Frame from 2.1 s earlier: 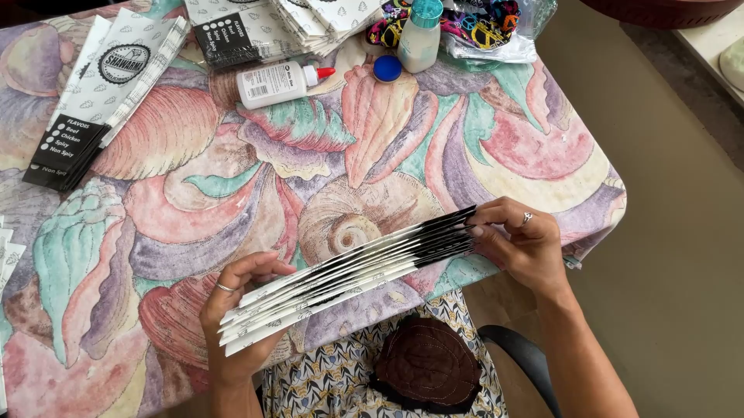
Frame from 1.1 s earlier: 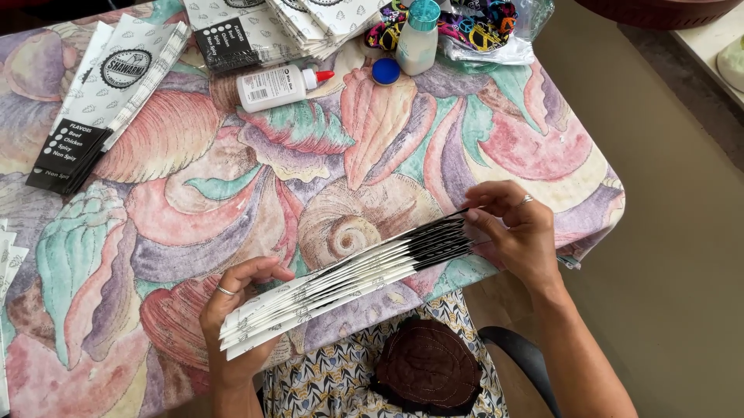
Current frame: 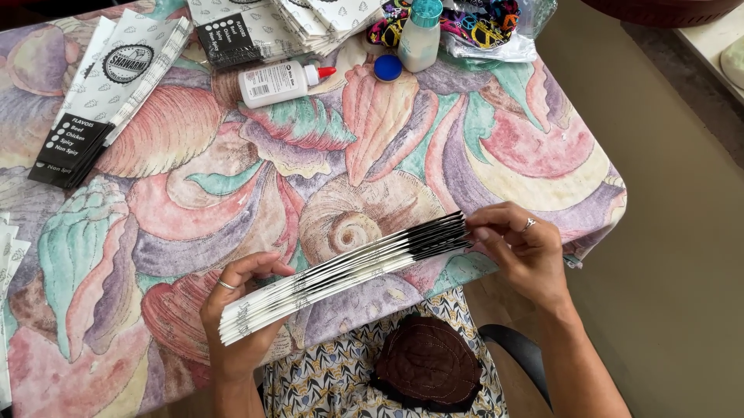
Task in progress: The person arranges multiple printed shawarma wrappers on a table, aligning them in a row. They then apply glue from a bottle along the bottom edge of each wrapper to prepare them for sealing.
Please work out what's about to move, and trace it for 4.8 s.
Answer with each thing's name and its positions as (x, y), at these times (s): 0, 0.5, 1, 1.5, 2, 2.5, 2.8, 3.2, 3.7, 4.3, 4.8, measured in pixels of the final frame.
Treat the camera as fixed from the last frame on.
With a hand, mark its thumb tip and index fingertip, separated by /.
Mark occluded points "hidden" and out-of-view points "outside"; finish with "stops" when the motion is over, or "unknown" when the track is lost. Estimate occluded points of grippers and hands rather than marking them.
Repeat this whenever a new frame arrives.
thin bundle of shawarma wrappers: (344, 273) (345, 279) (346, 281) (411, 386) (432, 383) (410, 391) (398, 359) (360, 388) (387, 371) (387, 358) (371, 350)
left hand: (302, 296)/(275, 256) (304, 304)/(274, 269) (299, 304)/(282, 274) outside/(302, 330) (447, 365)/(412, 387) (419, 364)/(409, 369) (398, 358)/(384, 373) (357, 346)/(354, 364) (394, 347)/(390, 343) (383, 336)/(387, 329) (357, 329)/(360, 331)
right hand: (477, 233)/(469, 222) (454, 248)/(449, 229) (455, 262)/(446, 225) (541, 340)/(547, 289) (430, 375)/(429, 357) (439, 373)/(438, 363) (440, 362)/(417, 326) (440, 320)/(429, 306) (409, 350)/(406, 344) (411, 335)/(414, 338) (395, 326)/(400, 329)

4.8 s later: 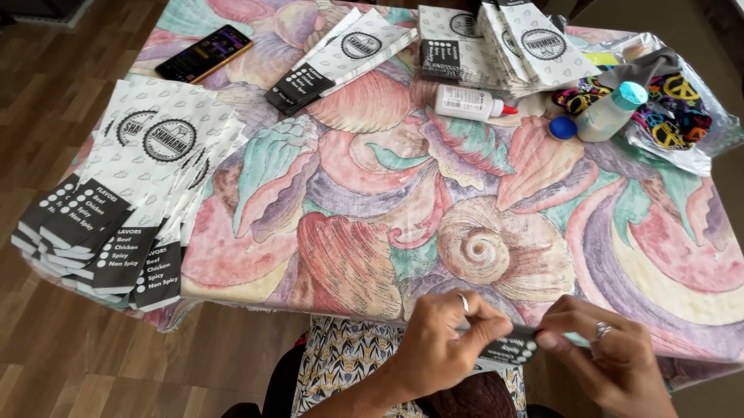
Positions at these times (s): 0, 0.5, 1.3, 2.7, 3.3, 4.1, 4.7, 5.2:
thin bundle of shawarma wrappers: (507, 351) (486, 336) (453, 195) hidden hidden hidden hidden hidden
thick stack of shawarma wrappers: (339, 62) (339, 62) (339, 62) (337, 60) (415, 112) (515, 155) (527, 151) (537, 156)
left hand: (509, 325)/(501, 330) (452, 288)/(452, 261) (387, 209)/(382, 200) (333, 104)/(308, 65) (352, 95)/(410, 79) (490, 210)/(468, 145) (516, 203)/(482, 135) (519, 214)/(489, 140)
right hand: (538, 341)/(537, 346) (498, 331)/(493, 318) unknown

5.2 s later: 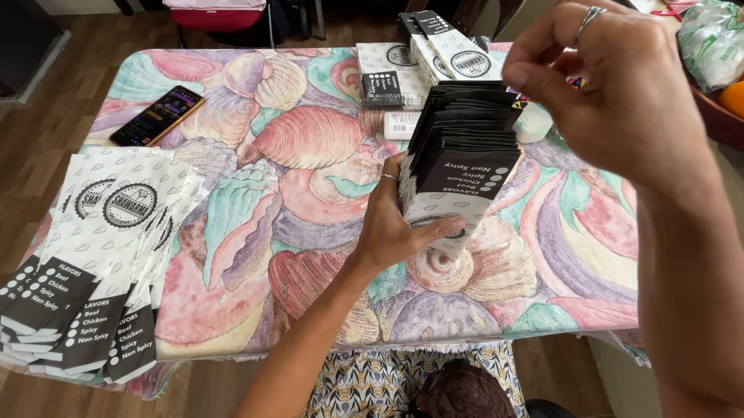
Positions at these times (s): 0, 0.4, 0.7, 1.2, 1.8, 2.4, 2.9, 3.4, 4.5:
thick stack of shawarma wrappers: (458, 172) (457, 169) (456, 167) (457, 165) (460, 165) (463, 158) stops
left hand: (458, 224)/(423, 161) (460, 222)/(425, 161) (457, 220)/(424, 160) (466, 216)/(435, 157) (462, 208)/(424, 136) (457, 201)/(424, 139) (457, 203)/(428, 145) (466, 215)/(433, 150) (465, 204)/(406, 124)
right hand: (511, 67)/(519, 70) (492, 83)/(498, 92) (507, 78)/(502, 80) (440, 228)/(427, 180) (558, 96)/(547, 73) (547, 85)/(575, 61) (564, 85)/(564, 86) (473, 199)/(508, 154) (478, 202)/(531, 107)

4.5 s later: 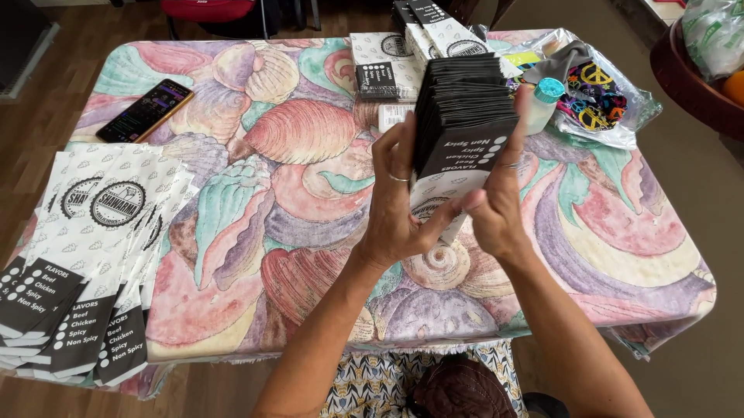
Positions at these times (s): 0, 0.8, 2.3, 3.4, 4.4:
thick stack of shawarma wrappers: (457, 151) (457, 168) (390, 264) (245, 79) (248, 109)
left hand: (461, 200)/(399, 116) (458, 185)/(416, 118) (294, 301)/(291, 290) (133, 301)/(20, 267) (288, 282)/(236, 257)
right hand: (475, 197)/(529, 98) (492, 92)/(505, 98) (488, 231)/(481, 211) (279, 46)/(280, 29) (289, 172)/(266, 151)

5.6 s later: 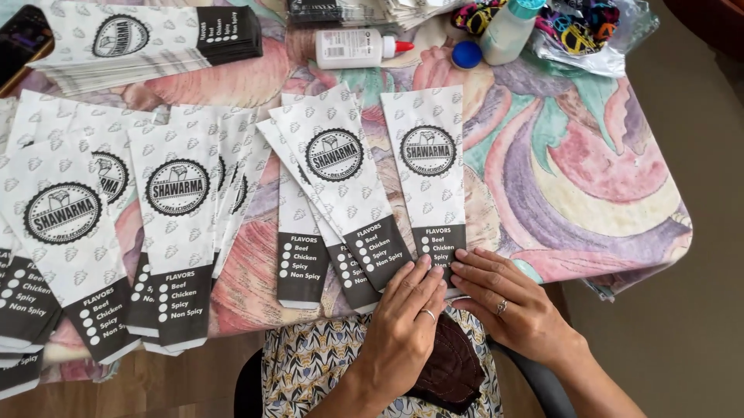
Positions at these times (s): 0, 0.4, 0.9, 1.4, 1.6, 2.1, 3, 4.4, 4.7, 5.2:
printed shawarma wrapper: (430, 176) (430, 179) (433, 176) (519, 166) (550, 158) (557, 156) stops
printed shawarma wrapper: (345, 183) (345, 183) (345, 183) (411, 173) (436, 171) (442, 170) (469, 169) (488, 167) (482, 170) (477, 172)
printed shawarma wrapper: (320, 215) (320, 215) (320, 215) (378, 183) (401, 170) (405, 165) (428, 182) (403, 178) stops
left hand: (442, 302)/(447, 282) (450, 294)/(446, 285) (440, 284)/(445, 274) (449, 287)/(465, 257) (466, 288)/(485, 261) (458, 298)/(455, 281) (457, 286)/(444, 259) (468, 264)/(468, 251) (485, 288)/(491, 274) (496, 274)/(492, 272)
right hand: (452, 307)/(451, 282) (466, 295)/(467, 290) (483, 277)/(469, 273) (534, 269)/(528, 249) (563, 252)/(557, 237) (472, 295)/(471, 281) (504, 289)/(510, 268) (503, 287)/(492, 270) (508, 288)/(511, 275) (513, 276)/(515, 274)

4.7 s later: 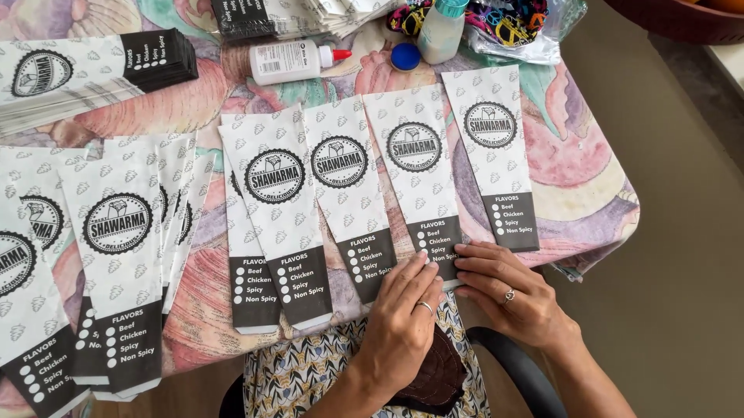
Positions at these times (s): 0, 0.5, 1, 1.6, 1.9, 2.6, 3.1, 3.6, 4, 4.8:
printed shawarma wrapper: (495, 153) (495, 153) (501, 152) (550, 148) (559, 150) (557, 150) (557, 150) (557, 150) (562, 148) (485, 169)
printed shawarma wrapper: (420, 176) (414, 179) (417, 178) (499, 156) (507, 156) (506, 158) (506, 158) (506, 158) (508, 158) (445, 185)
printed shawarma wrapper: (348, 192) (348, 192) (348, 192) (348, 192) (348, 192) (388, 187) (390, 188) (391, 185) (389, 186) (388, 191)
left hand: (440, 293)/(443, 278) (447, 278)/(443, 277) (436, 281)/(446, 257) (519, 255)/(526, 232) (524, 254)/(532, 232) (409, 289)/(420, 262) (419, 304)/(416, 292) (409, 291)/(409, 279) (406, 292)/(429, 270) (406, 295)/(431, 270)
right hand: (457, 292)/(458, 279) (460, 280)/(462, 277) (508, 256)/(501, 250) (578, 232)/(578, 227) (586, 233)/(586, 227) (481, 275)/(475, 264) (433, 303)/(429, 291) (433, 284)/(437, 283) (524, 230)/(530, 190) (640, 138)/(668, 135)

